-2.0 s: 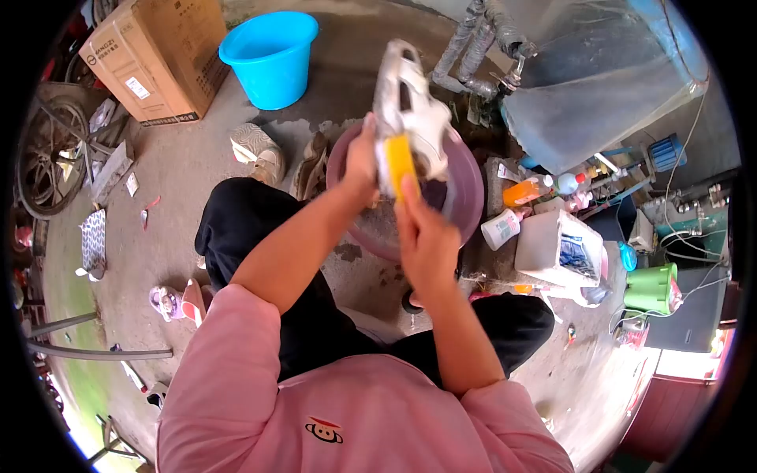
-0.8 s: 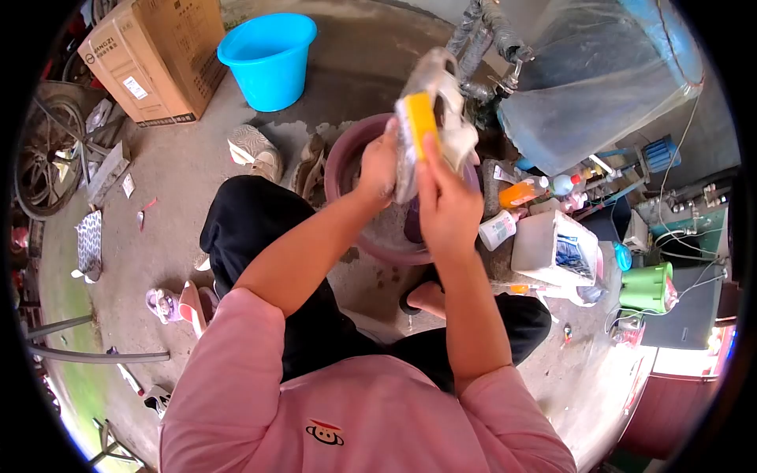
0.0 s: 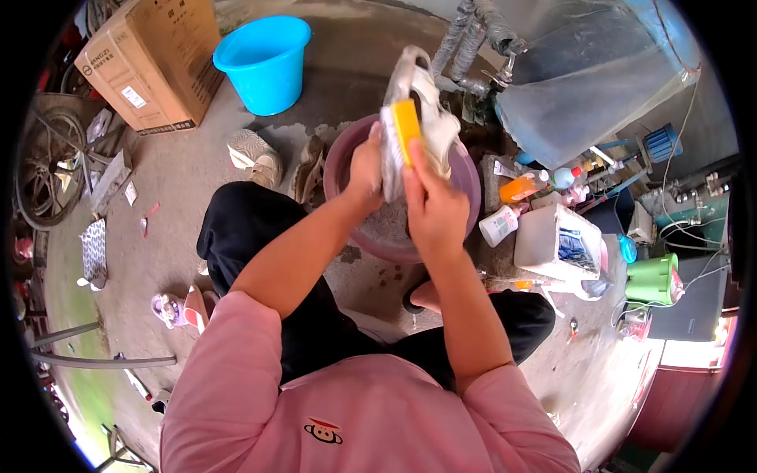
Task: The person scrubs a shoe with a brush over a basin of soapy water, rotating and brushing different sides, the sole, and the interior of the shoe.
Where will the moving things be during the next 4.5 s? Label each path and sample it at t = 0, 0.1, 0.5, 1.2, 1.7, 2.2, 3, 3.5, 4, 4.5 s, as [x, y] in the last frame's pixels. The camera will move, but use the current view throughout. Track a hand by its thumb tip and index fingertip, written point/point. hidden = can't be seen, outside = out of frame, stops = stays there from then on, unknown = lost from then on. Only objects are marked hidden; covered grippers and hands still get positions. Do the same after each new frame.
white sandal: [421, 112] [418, 112] [419, 117] [397, 108] [411, 116] [405, 111] [409, 122] [437, 139] [440, 150] [392, 141]
yellow scrub brush: [403, 129] [403, 123] [399, 120] [387, 169] [384, 153] [386, 145] [377, 154] [499, 162] [501, 160] [434, 162]
left hand: [371, 124]/[396, 128] [369, 122]/[394, 127] [373, 130]/[397, 135] [360, 116]/[384, 126] [365, 122]/[391, 131] [361, 122]/[388, 130] [373, 130]/[398, 131] [392, 126]/[441, 145] [447, 192]/[448, 169] [398, 151]/[398, 144]
right hand: [407, 178]/[413, 147] [408, 172]/[413, 143] [404, 170]/[409, 140] [396, 206]/[399, 177] [394, 196]/[396, 167] [392, 187]/[398, 155] [388, 205]/[390, 174] [477, 197]/[484, 177] [465, 184]/[475, 165] [439, 194]/[450, 169]

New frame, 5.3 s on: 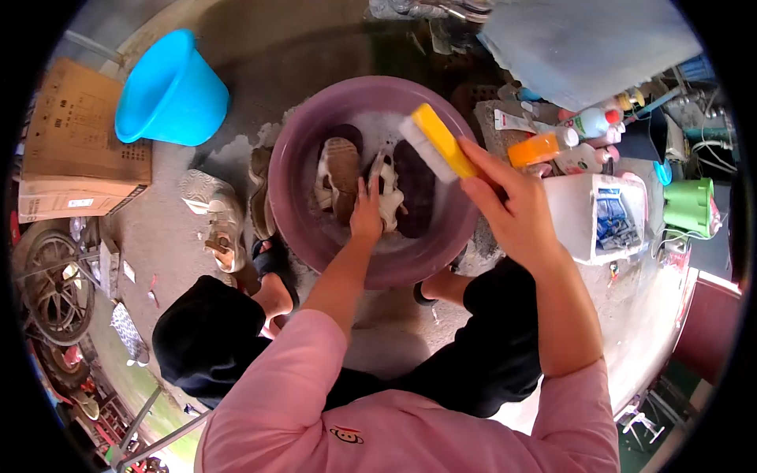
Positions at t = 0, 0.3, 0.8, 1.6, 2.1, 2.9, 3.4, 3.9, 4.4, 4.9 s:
white sandal: [386, 189] [387, 199] [395, 202] [391, 184] [389, 173] [378, 194] [303, 156] [291, 166] [244, 178] [256, 185]
yellow scrub brush: [438, 144] [476, 142] [478, 130] [478, 129] [478, 133] [456, 149] [367, 242] [367, 291] [327, 260] [336, 263]
left hand: [370, 215]/[371, 177] [379, 217]/[383, 196] [381, 202]/[386, 177] [380, 200]/[381, 190] [368, 205]/[374, 173] [384, 201]/[387, 199] [327, 186]/[309, 170] [318, 190]/[318, 177] [271, 186]/[264, 174] [287, 188]/[287, 179]
right hand: [468, 184]/[471, 144] [495, 180]/[498, 139] [500, 171]/[504, 131] [496, 166]/[503, 129] [497, 176]/[505, 133] [473, 188]/[474, 160] [372, 284]/[374, 257] [384, 320]/[392, 290] [345, 308]/[349, 266] [352, 313]/[361, 274]

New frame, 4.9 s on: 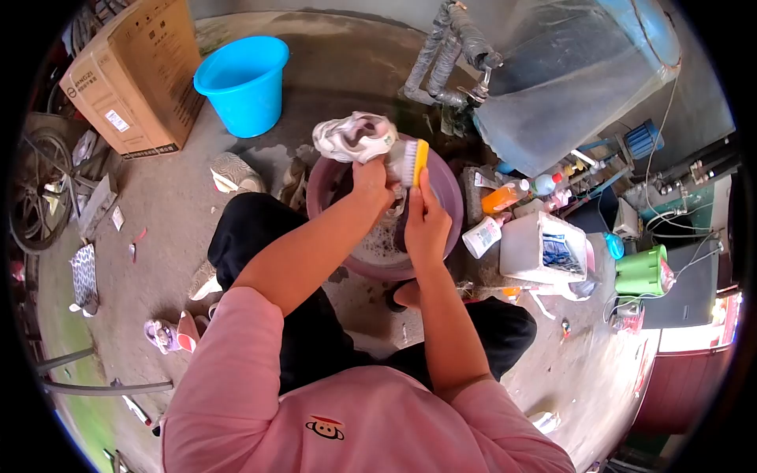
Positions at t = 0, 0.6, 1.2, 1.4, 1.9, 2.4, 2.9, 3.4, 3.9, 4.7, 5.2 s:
white sandal: [358, 140] [369, 136] [405, 156] [368, 136] [374, 149] [412, 177] [366, 123] [408, 142] [398, 136] [387, 148] [386, 137]
yellow scrub brush: [415, 163] [426, 168] [447, 149] [400, 190] [407, 177] [404, 185] [402, 193] hidden hidden hidden [380, 188]
left hand: [379, 145]/[375, 145] [391, 142]/[385, 142] [413, 165]/[410, 158] [376, 153]/[377, 148] [378, 171]/[372, 159] [408, 190]/[404, 167] [371, 141]/[369, 135] [398, 163]/[387, 145] [390, 146]/[376, 130] [378, 148]/[381, 145] [384, 145]/[380, 139]
right hand: [412, 195]/[421, 175] [428, 193]/[435, 175] [444, 178]/[449, 161] [410, 212]/[416, 188] [416, 199]/[422, 178] [425, 180]/[428, 166] [411, 221]/[410, 203] [411, 191]/[404, 190] [391, 197]/[395, 183] [387, 199]/[387, 196] [393, 202]/[393, 193]

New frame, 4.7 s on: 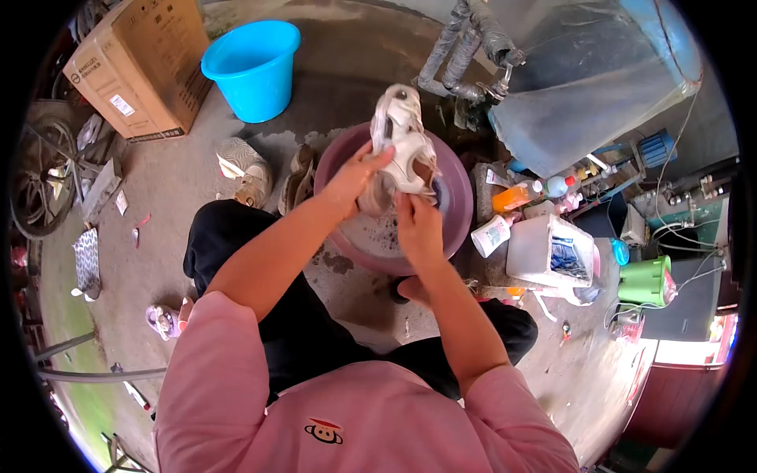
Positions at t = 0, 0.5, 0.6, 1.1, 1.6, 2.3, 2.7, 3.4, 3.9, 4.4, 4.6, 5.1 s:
white sandal: [401, 144] [400, 133] [412, 139] [416, 159] [409, 152] [403, 149] [400, 138] [362, 138] [365, 139] [392, 137] [396, 141] [389, 139]
yellow scrub brush: hidden [392, 185] hidden hidden hidden [400, 190] [396, 183] [384, 170] [386, 195] [384, 165] [390, 157] [385, 190]
left hand: [392, 144]/[395, 140] [399, 142]/[394, 133] [411, 153]/[401, 140] [415, 171]/[397, 147] [406, 159]/[399, 147] [394, 152]/[398, 148] [382, 138]/[401, 139] [350, 143]/[372, 142] [345, 130]/[384, 124] [371, 129]/[409, 128] [366, 133]/[407, 132] [362, 122]/[397, 132]
right hand: [399, 198]/[399, 194] [405, 201]/[406, 191] [418, 188]/[419, 175] [412, 191]/[414, 187] [415, 189]/[413, 187] [408, 206]/[409, 196] [405, 202]/[408, 190] [392, 207]/[394, 179] [391, 229]/[391, 202] [390, 205]/[390, 177] [392, 206]/[394, 177] [394, 222]/[394, 195]

